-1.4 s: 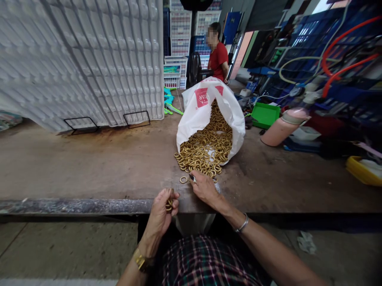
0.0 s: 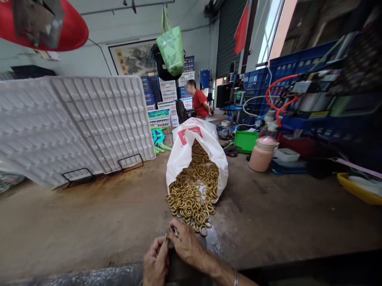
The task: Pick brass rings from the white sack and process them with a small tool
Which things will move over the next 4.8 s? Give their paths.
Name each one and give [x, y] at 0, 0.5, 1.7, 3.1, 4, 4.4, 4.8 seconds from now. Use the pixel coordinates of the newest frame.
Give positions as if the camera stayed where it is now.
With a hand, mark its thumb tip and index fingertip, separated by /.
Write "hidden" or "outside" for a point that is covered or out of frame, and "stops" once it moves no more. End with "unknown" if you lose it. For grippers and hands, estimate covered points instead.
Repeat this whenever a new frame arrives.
small trimming knife: [175, 231] [175, 228] [172, 236] [167, 253] [174, 244] [183, 232] [166, 239]
bunch of brass rings: hidden hidden [158, 278] [155, 282] [151, 280] [149, 279] [144, 275]
brass ring: [167, 237] [168, 236] [163, 249] [159, 251] [163, 268] [153, 261] hidden
left hand: [168, 238]/[170, 244] [170, 238]/[169, 239] [161, 250]/[164, 257] [157, 253]/[159, 264] [158, 274]/[160, 285] [152, 254]/[154, 260] [147, 252]/[150, 252]
right hand: [171, 231]/[169, 232] [171, 231]/[171, 237] [163, 241]/[164, 249] [171, 252]/[168, 251] [181, 248]/[176, 245] [188, 233]/[184, 227] [173, 241]/[165, 235]

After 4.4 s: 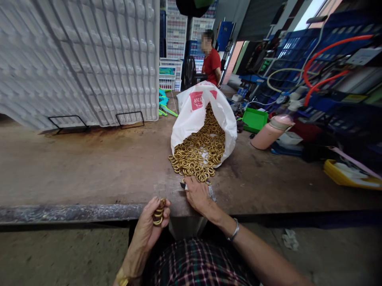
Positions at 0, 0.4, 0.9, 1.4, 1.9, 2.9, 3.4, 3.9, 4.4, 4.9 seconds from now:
small trimming knife: [184, 186] [169, 190] [172, 179] [173, 177] [176, 182] [176, 182] [175, 185] [170, 195] [169, 196] [172, 181]
bunch of brass rings: [158, 214] [153, 212] [150, 213] [158, 209] [156, 195] [162, 211] [162, 211] [162, 212] [158, 214] [154, 217]
brass ring: hidden [168, 182] [167, 184] [169, 184] [167, 185] [167, 189] [166, 192] [165, 191] [164, 194] [158, 202]
left hand: [161, 198]/[162, 203] [155, 196]/[158, 197] [156, 196]/[155, 196] [160, 189]/[159, 190] [165, 185]/[165, 189] [165, 190]/[167, 196] [164, 191]/[166, 197] [165, 192]/[165, 198] [164, 195]/[165, 203] [156, 196]/[158, 200]
right hand: [189, 187]/[186, 183] [176, 191]/[168, 186] [173, 183]/[172, 178] [172, 179]/[169, 176] [169, 181]/[168, 185] [168, 184]/[167, 190] [168, 184]/[166, 190] [172, 195]/[168, 197] [174, 196]/[169, 194] [171, 182]/[172, 179]

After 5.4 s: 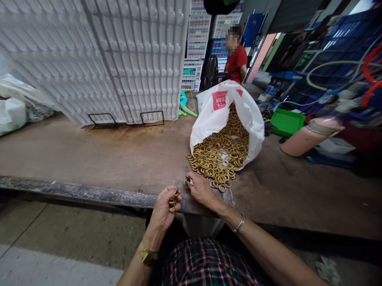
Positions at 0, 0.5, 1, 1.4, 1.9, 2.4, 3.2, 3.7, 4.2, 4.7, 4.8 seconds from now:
small trimming knife: [190, 181] [191, 185] [191, 183] [191, 184] [193, 183] [186, 193] [189, 185] [189, 187] [190, 186] [187, 193] [185, 194]
bunch of brass rings: [173, 203] [171, 196] [171, 197] [178, 207] [179, 207] [179, 207] [180, 210] stops
brass ring: [187, 184] [181, 187] [181, 189] [182, 188] [183, 188] [183, 187] [185, 190] [181, 192] stops
left hand: [177, 189]/[175, 190] [180, 187]/[181, 194] [181, 187]/[182, 192] [182, 189]/[183, 193] [182, 189]/[183, 194] [181, 188]/[182, 194] [183, 191]/[184, 199] stops
right hand: [189, 182]/[187, 180] [183, 184]/[183, 188] [183, 184]/[184, 188] [183, 184]/[183, 189] [186, 182]/[183, 187] [190, 194]/[184, 194] [191, 189]/[187, 188] [182, 187]/[186, 196] [183, 186]/[187, 195] [185, 194]/[184, 198] [187, 197]/[183, 198]

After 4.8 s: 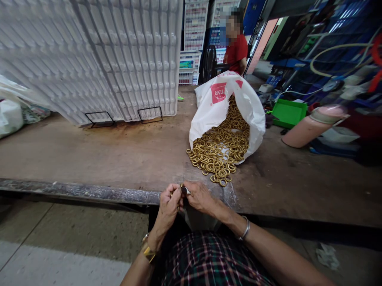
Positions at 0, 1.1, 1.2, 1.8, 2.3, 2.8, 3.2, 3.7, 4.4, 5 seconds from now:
small trimming knife: [186, 190] [191, 177] [188, 183] [191, 182] [192, 184] [187, 194] [184, 188] [188, 187] [192, 187] [188, 201]
bunch of brass rings: [178, 206] [177, 209] [177, 209] [179, 210] [179, 210] hidden hidden hidden [175, 221] hidden
brass ring: [181, 186] [181, 186] [181, 189] [183, 191] [184, 189] [183, 190] [181, 193] [180, 193] [183, 198] [184, 200]
left hand: [181, 187]/[182, 194] [181, 189]/[181, 196] [181, 188]/[181, 197] [183, 191]/[184, 197] [183, 191]/[184, 197] [184, 191]/[183, 199] [181, 194]/[182, 203] [181, 194]/[182, 201] [182, 199]/[182, 205] [183, 203]/[183, 211]
right hand: [188, 192]/[184, 193] [184, 177]/[184, 185] [180, 184]/[180, 189] [182, 185]/[184, 191] [187, 183]/[186, 190] [190, 195]/[185, 193] [191, 189]/[186, 186] [179, 189]/[179, 194] [182, 189]/[187, 199] [192, 203]/[187, 202]

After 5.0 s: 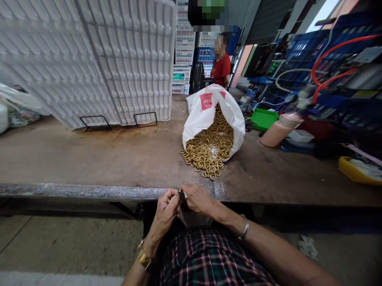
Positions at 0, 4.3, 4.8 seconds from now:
small trimming knife: [183, 195] [224, 170] [204, 175]
brass ring: hidden [210, 173] [195, 182]
left hand: [179, 193]/[179, 200] [212, 177]/[214, 178] [195, 183]/[196, 181]
right hand: [186, 196]/[182, 195] [212, 170]/[211, 171] [195, 178]/[194, 180]

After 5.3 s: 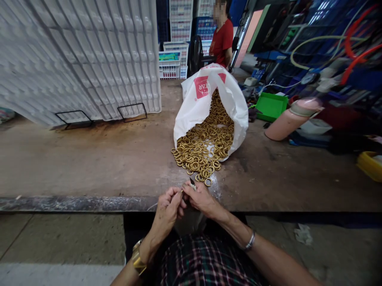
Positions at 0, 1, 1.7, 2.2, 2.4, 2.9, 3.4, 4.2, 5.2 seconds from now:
small trimming knife: [193, 184] [188, 200] [185, 200] [185, 203] [188, 194] [212, 181] [196, 193] [194, 188] [190, 188]
brass ring: [183, 193] [182, 199] [181, 201] [181, 202] [193, 213] [180, 205] hidden hidden hidden
brass ring: hidden hidden hidden hidden hidden [208, 183] [185, 193] [182, 196] [190, 205]
left hand: [183, 191]/[184, 198] [181, 200]/[182, 207] [182, 200]/[181, 210] [181, 205]/[180, 214] [190, 215]/[191, 227] [181, 199]/[183, 198] [186, 195]/[187, 197] [182, 196]/[184, 202] [188, 206]/[188, 215]
right hand: [183, 185]/[186, 194] [186, 201]/[183, 205] [189, 204]/[182, 201] [188, 205]/[182, 203] [194, 199]/[188, 196] [211, 183]/[209, 178] [189, 189]/[188, 191] [185, 186]/[185, 196] [196, 192]/[190, 187]

